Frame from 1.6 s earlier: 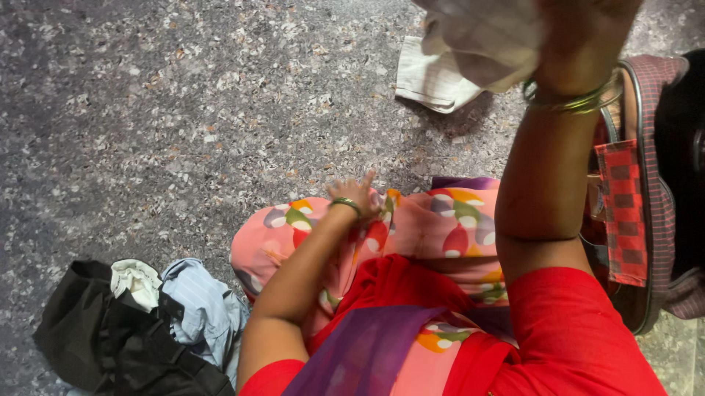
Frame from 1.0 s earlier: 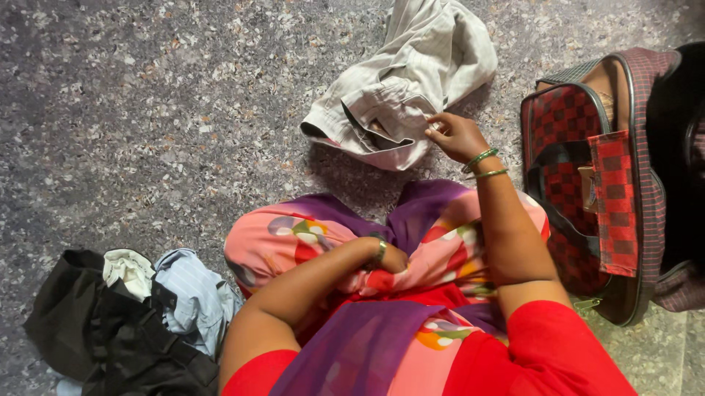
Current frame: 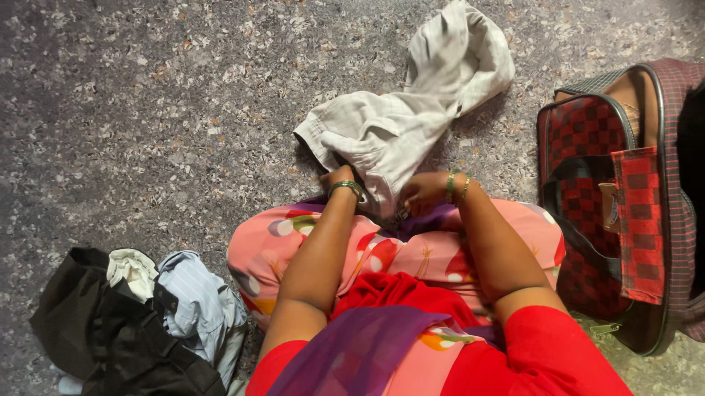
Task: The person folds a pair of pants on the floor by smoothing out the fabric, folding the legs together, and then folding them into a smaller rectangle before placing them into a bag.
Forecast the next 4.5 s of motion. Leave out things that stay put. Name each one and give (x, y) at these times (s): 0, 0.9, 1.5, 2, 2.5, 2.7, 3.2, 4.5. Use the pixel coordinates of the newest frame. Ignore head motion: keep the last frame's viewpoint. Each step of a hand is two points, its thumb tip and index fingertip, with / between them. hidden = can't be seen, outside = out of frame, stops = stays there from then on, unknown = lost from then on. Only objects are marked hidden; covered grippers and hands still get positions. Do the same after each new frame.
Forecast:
white checked pants: (405, 119) (354, 110) (379, 119) (381, 144) (375, 138) (376, 127) (371, 102) (361, 138)
red checkered travel bag: (626, 207) (626, 207) (626, 207) (626, 207) (626, 207) (626, 207) (626, 207) (616, 222)
left hand: (346, 169)/(331, 182) (254, 128)/(253, 125) (198, 140)/(195, 129) (244, 140)/(219, 128) (275, 156)/(256, 139) (255, 142)/(250, 143) (326, 138)/(303, 109) (314, 172)/(301, 161)
right hand: (409, 202)/(401, 199) (450, 128)/(462, 111) (595, 118)/(614, 98) (496, 120)/(510, 108) (477, 113)/(494, 117) (515, 91)/(527, 81) (495, 110)/(507, 101) (618, 269)/(628, 264)

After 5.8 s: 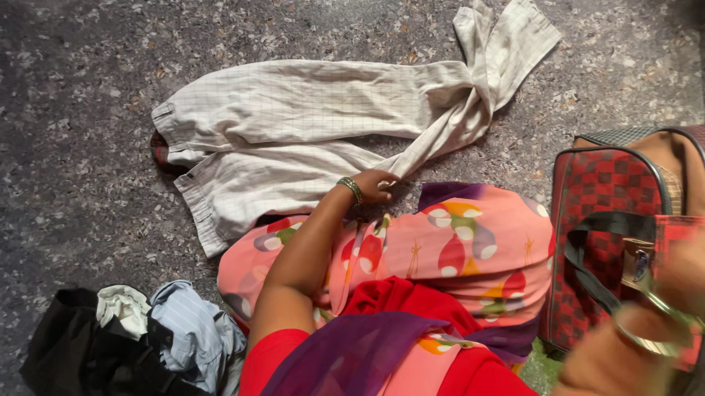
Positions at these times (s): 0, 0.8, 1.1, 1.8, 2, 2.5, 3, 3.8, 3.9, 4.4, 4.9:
white checked pants: (342, 123) (359, 127) (364, 120) (372, 113) (375, 115) (383, 114) (375, 110) (377, 111) (378, 110) (382, 95) (382, 103)
left hand: (386, 201)/(400, 179) (326, 137)/(313, 112) (324, 134)/(311, 110) (311, 113)/(298, 92) (310, 113)/(298, 92) (306, 110)/(293, 88) (306, 107)/(292, 85) (304, 109)/(291, 85) (303, 106)/(290, 82) (308, 111)/(297, 85) (347, 165)/(341, 129)
right hand: (639, 239)/(641, 231) (587, 120)/(601, 117) (520, 87)/(560, 73) (630, 117)/(648, 129) (597, 115)/(630, 121) (642, 97)/(691, 76) (616, 121)/(640, 109) (551, 66)/(593, 50) (552, 68)/(587, 52) (604, 56)/(638, 40) (481, 126)/(492, 101)

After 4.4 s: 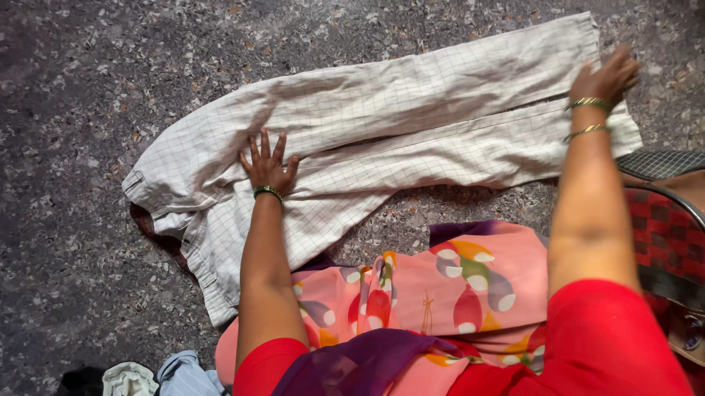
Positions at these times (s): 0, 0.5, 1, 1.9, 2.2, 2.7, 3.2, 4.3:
white checked pants: (369, 132) (370, 141) (357, 170) (358, 175) (354, 168) (362, 165) (358, 165) (354, 166)
left hand: (298, 157)/(284, 133) (343, 206)/(332, 171) (300, 272)/(298, 262) (190, 236)/(178, 232) (183, 215)/(159, 202) (214, 172)/(198, 159) (156, 235)/(119, 235) (148, 277)/(154, 279)
right hand: (592, 65)/(626, 45) (475, 150)/(482, 124) (547, 130)/(573, 118) (617, 136)/(616, 134) (549, 110)/(570, 90) (459, 114)/(465, 93) (537, 115)/(552, 95) (520, 188)/(529, 178)

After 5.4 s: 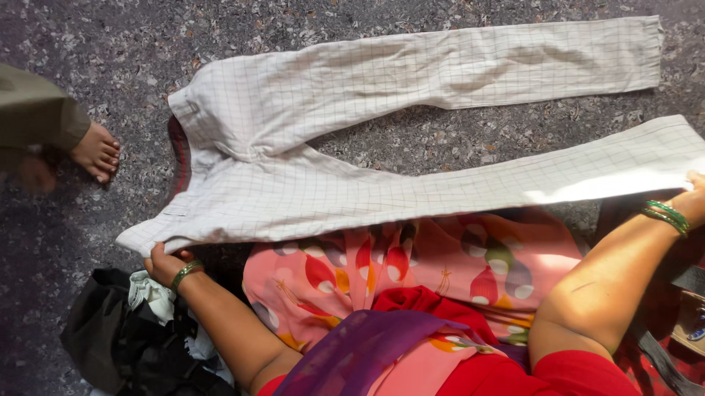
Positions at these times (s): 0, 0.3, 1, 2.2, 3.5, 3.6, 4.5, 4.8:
white checked pants: (397, 176) (400, 140) (408, 83) (398, 96) (420, 125) stops
left hand: (157, 242)/(156, 243) (146, 158)/(142, 154) (219, 113)/(184, 106) (230, 148)/(192, 151) (291, 74)/(285, 67) (300, 70)/(290, 55) (406, 127)/(398, 104) (309, 121)/(294, 100)
right hand: (666, 170)/(700, 173) (671, 81)/outside (590, 66)/(624, 58) (612, 76)/(649, 80) (668, 116)/(679, 106) (678, 114)/(685, 107) (465, 125)/(473, 97) (585, 120)/(608, 106)

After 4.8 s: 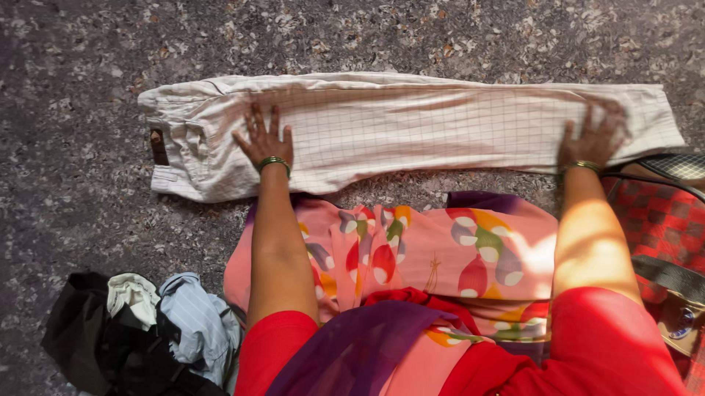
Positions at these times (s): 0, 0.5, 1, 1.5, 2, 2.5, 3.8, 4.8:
left hand: (290, 125)/(274, 103) (367, 97)/(358, 71) (371, 93)/(372, 95) (376, 87)/(370, 68) (336, 120)/(322, 97) (297, 104)/(284, 77) (325, 125)/(310, 105) (287, 105)/(269, 83)
right hand: (568, 122)/(591, 108) (441, 96)/(445, 82) (439, 90)/(442, 92) (391, 106)/(403, 82) (521, 110)/(535, 85) (615, 118)/(643, 99) (455, 116)/(472, 89) (622, 117)/(649, 102)

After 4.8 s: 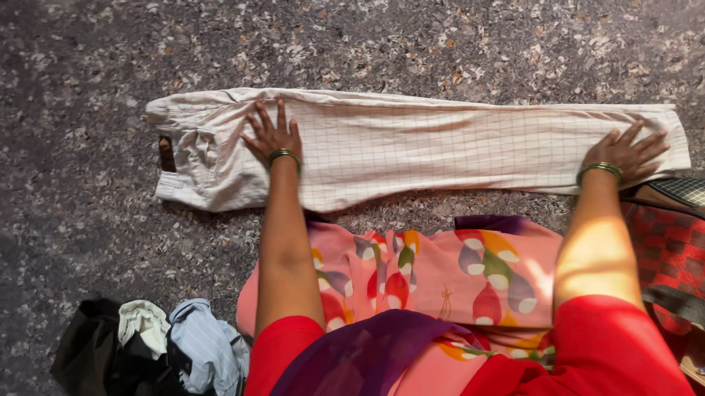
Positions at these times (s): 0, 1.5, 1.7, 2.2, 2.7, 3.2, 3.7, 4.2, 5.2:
white checked pants: (410, 145) (406, 141) (405, 143) (392, 142) (392, 141) (344, 140) stops
left hand: (294, 119)/(277, 98) (330, 156)/(308, 144) (329, 157)/(308, 144) (303, 147)/(284, 131) (303, 143)/(284, 126) (301, 142)/(282, 125) (301, 142)/(281, 124) (300, 142)/(280, 125) (307, 142)/(290, 126)
right hand: (614, 125)/(640, 111) (626, 123)/(657, 106) (625, 125)/(670, 116) (626, 130)/(667, 122) (620, 134)/(637, 125) (525, 124)/(534, 112) (519, 101)/(543, 90) (480, 121)/(502, 101) (538, 125)/(557, 119)

